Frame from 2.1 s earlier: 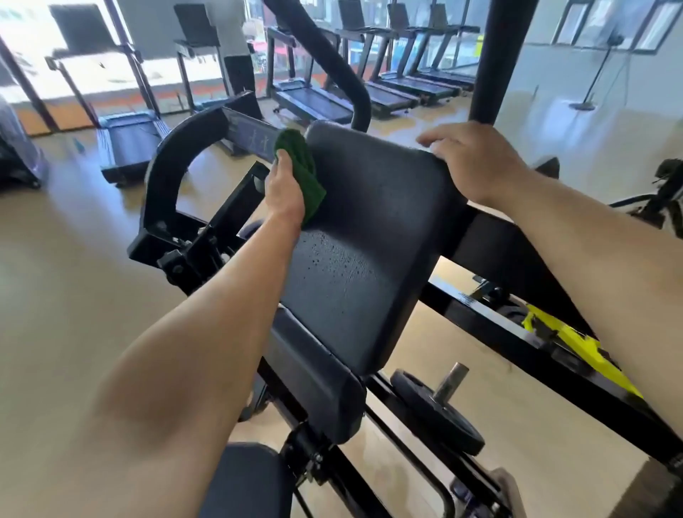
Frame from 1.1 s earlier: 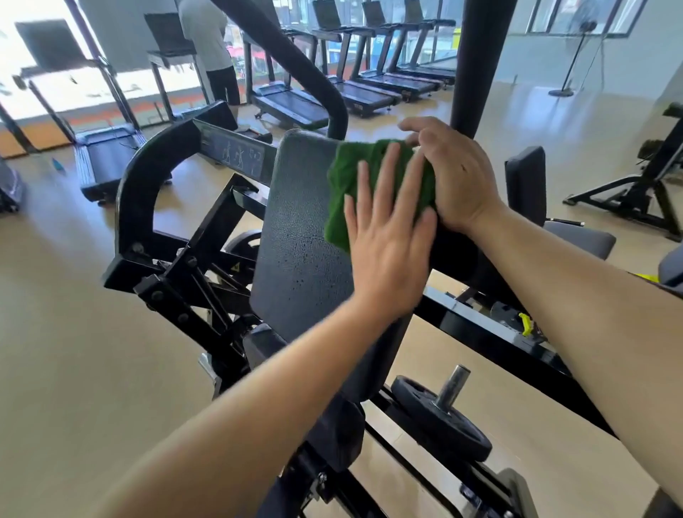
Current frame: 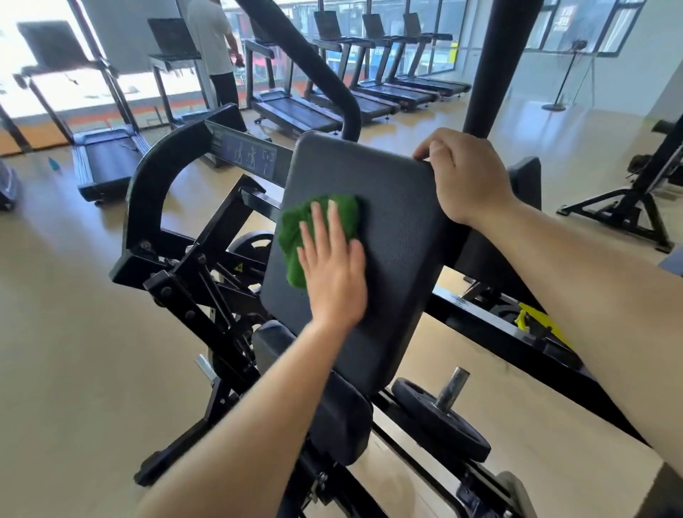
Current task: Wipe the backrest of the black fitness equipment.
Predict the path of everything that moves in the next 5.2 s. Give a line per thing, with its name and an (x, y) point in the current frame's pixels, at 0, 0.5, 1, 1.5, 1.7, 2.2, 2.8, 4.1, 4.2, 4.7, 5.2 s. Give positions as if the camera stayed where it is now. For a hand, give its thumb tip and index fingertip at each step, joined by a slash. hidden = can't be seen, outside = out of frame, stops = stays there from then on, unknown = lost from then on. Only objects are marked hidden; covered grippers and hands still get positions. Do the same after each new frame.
green towel: (317, 233) (275, 243) (306, 268) (334, 315) (266, 302) (274, 312) (294, 178) (319, 145) (333, 135) (334, 142) (395, 160)
left hand: (352, 241)/(327, 206) (297, 242)/(276, 220) (333, 280)/(317, 244) (359, 344)/(353, 299) (288, 296)/(270, 278) (287, 304)/(263, 294) (282, 157)/(294, 156) (349, 124)/(357, 133) (387, 143)/(392, 149) (370, 123)/(375, 137) (468, 162)/(484, 168)
right hand: (440, 139)/(417, 155) (395, 176)/(406, 161) (391, 169)/(407, 153) (395, 167)/(409, 147) (391, 167)/(408, 146) (397, 171)/(410, 156) (405, 175)/(411, 162) (397, 172)/(410, 137) (396, 166)/(414, 125) (392, 164)/(412, 125) (488, 172)/(495, 132)

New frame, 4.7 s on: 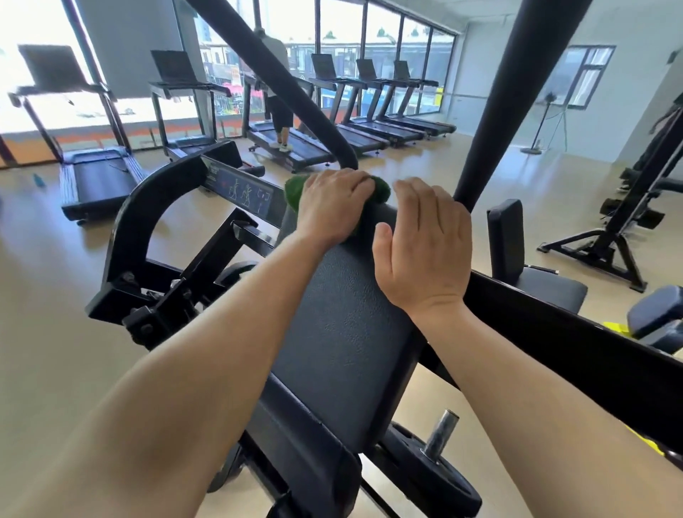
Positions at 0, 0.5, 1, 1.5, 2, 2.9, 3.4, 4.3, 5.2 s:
green towel: (331, 192) (392, 217) (426, 259) (425, 260) (397, 330) (370, 413) (356, 430) (342, 437) (251, 348)
left hand: (367, 177)/(371, 188) (462, 225)/(477, 229) (437, 238)/(448, 199) (436, 275)/(445, 215) (386, 370)/(405, 319) (349, 447)/(351, 410) (345, 456)/(350, 474) (333, 444)/(331, 421) (247, 341)/(254, 330)
right hand: (389, 220)/(408, 184) (482, 238)/(487, 198) (456, 244)/(466, 207) (447, 254)/(475, 218) (388, 355)/(433, 320) (353, 444)/(396, 410) (390, 438)/(370, 430) (401, 455)/(395, 443) (345, 380)/(337, 360)

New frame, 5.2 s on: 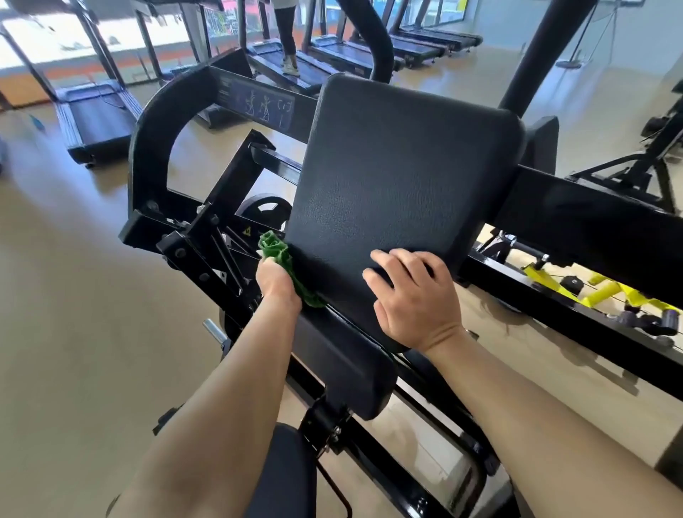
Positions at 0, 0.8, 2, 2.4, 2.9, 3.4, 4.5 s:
green towel: (286, 265) (300, 345) (317, 307) (403, 247) (403, 285) (408, 324) (351, 345)
left hand: (281, 258)/(287, 248) (276, 333)/(285, 325) (290, 294)/(299, 295) (420, 268)/(415, 244) (406, 308)/(406, 291) (423, 351)/(426, 348) (361, 364)/(370, 349)
right hand: (385, 288)/(376, 270) (385, 352)/(383, 355) (410, 375)/(410, 394) (430, 364)/(436, 385) (415, 386)/(427, 406) (439, 394)/(447, 411) (399, 380)/(388, 370)

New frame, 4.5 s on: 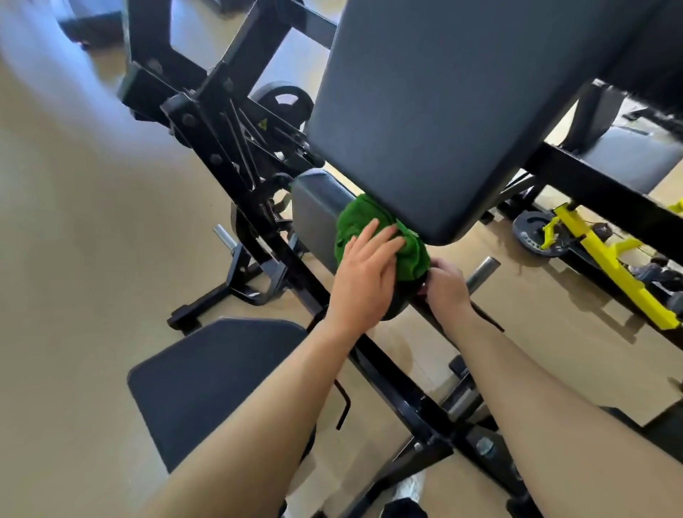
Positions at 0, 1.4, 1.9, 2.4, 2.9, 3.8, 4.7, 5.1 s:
green towel: (381, 237) (303, 234) (363, 276) (387, 245) (422, 274) (380, 311) (325, 274) (337, 285)
left hand: (391, 257)/(402, 244) (326, 241)/(326, 244) (391, 284)/(373, 269) (404, 270)/(403, 253) (406, 293)/(409, 267) (356, 314)/(352, 305) (329, 261)/(336, 263) (333, 273)/(342, 273)
right hand: (427, 282)/(415, 272) (429, 282)/(407, 276) (427, 285)/(408, 277) (456, 265)/(437, 277) (439, 287)/(464, 268) (388, 315)/(398, 296) (416, 302)/(403, 291) (401, 318)/(387, 309)

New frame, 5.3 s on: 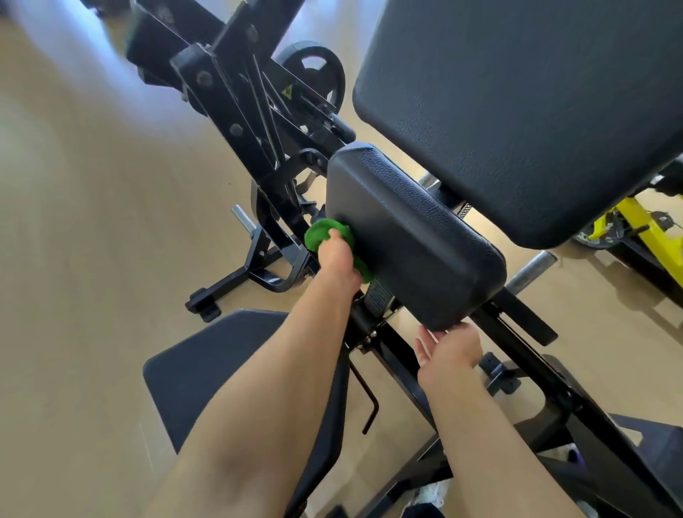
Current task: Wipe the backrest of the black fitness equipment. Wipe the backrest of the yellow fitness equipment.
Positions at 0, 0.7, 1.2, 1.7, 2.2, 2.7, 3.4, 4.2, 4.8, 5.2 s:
green towel: (333, 239) (389, 185) (356, 155) (395, 287) (384, 290) (377, 398) outside outside hidden hidden
left hand: (341, 231)/(346, 233) (415, 220)/(416, 209) (363, 160)/(361, 139) (433, 308)/(432, 304) (389, 284)/(391, 284) (363, 418)/(384, 376) outside outside unknown
right hand: (456, 335)/(438, 319) (458, 332)/(435, 319) (464, 334)/(440, 325) (454, 349)/(429, 346) (464, 356)/(438, 346) (419, 368)/(383, 361) outside outside unknown

